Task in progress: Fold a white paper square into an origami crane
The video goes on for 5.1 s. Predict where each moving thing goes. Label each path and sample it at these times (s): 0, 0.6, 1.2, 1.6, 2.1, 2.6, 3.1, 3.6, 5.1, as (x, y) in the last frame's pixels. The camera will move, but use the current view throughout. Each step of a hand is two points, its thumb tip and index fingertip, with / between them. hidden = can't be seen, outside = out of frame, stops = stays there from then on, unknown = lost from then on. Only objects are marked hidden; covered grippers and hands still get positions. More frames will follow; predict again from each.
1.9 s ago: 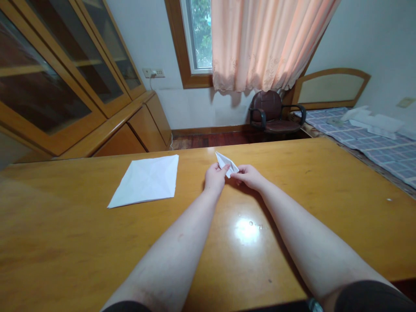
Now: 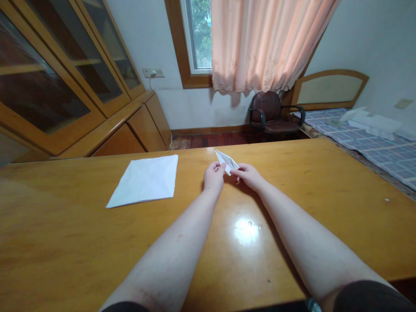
left hand: (226, 163)/(225, 165) (226, 164)/(226, 166) (226, 163)/(227, 164) (225, 163)/(228, 165) (229, 169)/(227, 164) (228, 164)/(227, 164) (234, 166)/(231, 162) (236, 171)/(233, 164) (228, 169)/(225, 159)
right hand: (230, 171)/(232, 175) (233, 167)/(236, 177) (233, 169)/(235, 176) (234, 166)/(233, 174) (234, 165)/(236, 164) (234, 167)/(237, 167) (237, 164)/(242, 163) (234, 169)/(236, 167) (234, 166)/(236, 166)

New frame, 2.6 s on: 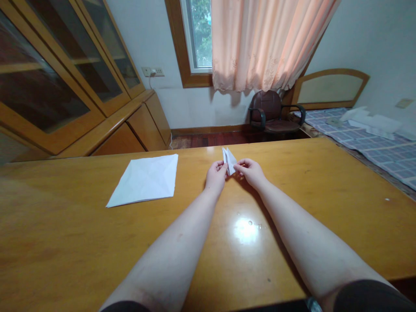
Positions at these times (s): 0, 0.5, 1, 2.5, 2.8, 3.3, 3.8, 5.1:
left hand: (228, 163)/(227, 163) (234, 165)/(232, 162) (237, 171)/(233, 164) (228, 168)/(225, 159) stops
right hand: (234, 166)/(237, 167) (238, 164)/(242, 162) (234, 169)/(236, 167) (234, 166)/(236, 166) (233, 166)/(236, 166) (234, 167)/(234, 156) (235, 168)/(233, 166) (235, 165)/(233, 166)

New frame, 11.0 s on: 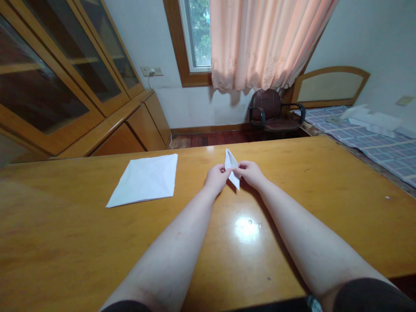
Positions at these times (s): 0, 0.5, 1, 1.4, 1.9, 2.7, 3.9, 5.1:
left hand: (231, 169)/(231, 172) (228, 169)/(231, 170) (227, 169)/(224, 167) (229, 168)/(229, 167) (228, 167)/(231, 164) (228, 168)/(224, 157) (229, 169)/(225, 155) (229, 167)/(226, 166)
right hand: (232, 170)/(235, 172) (236, 170)/(235, 172) (238, 168)/(237, 169) (234, 167)/(234, 167) (232, 167)/(232, 167) (234, 166)/(232, 157) (234, 166)/(233, 155) (234, 169)/(231, 166)

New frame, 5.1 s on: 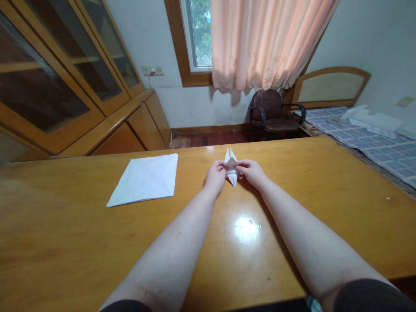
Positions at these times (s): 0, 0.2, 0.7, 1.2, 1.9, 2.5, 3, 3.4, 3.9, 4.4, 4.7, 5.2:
partly folded white paper crane: (231, 166) (231, 166) (232, 167) (232, 166) (233, 166) (228, 162) (228, 164) (228, 165) (228, 165) (228, 165) (228, 165) (224, 162)
left hand: (229, 167)/(226, 166) (228, 170)/(228, 168) (233, 168)/(230, 168) (232, 166)/(225, 159) (235, 168)/(235, 168) (230, 165)/(231, 163) (226, 162)/(229, 164) (226, 163)/(229, 164) (227, 165)/(230, 165) (228, 166)/(230, 165) (229, 166)/(231, 165) (226, 162)/(226, 162)
right hand: (235, 169)/(232, 166) (236, 170)/(232, 167) (239, 171)/(234, 170) (235, 166)/(234, 164) (235, 167)/(235, 163) (233, 166)/(237, 172) (231, 172)/(235, 176) stops

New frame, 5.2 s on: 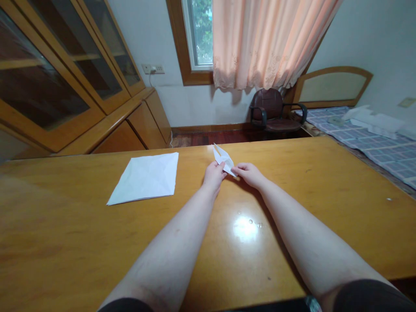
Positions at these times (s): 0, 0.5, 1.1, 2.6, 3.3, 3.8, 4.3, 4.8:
partly folded white paper crane: (224, 161) (224, 161) (225, 161) (232, 165) (232, 165) (232, 165) (237, 161) (235, 162)
right hand: (232, 169)/(235, 176) (231, 172)/(234, 178) (231, 175)/(232, 179) (234, 167)/(234, 172) (232, 167)/(233, 171) (232, 167)/(235, 170) (237, 160)/(239, 163) (235, 163)/(237, 164)

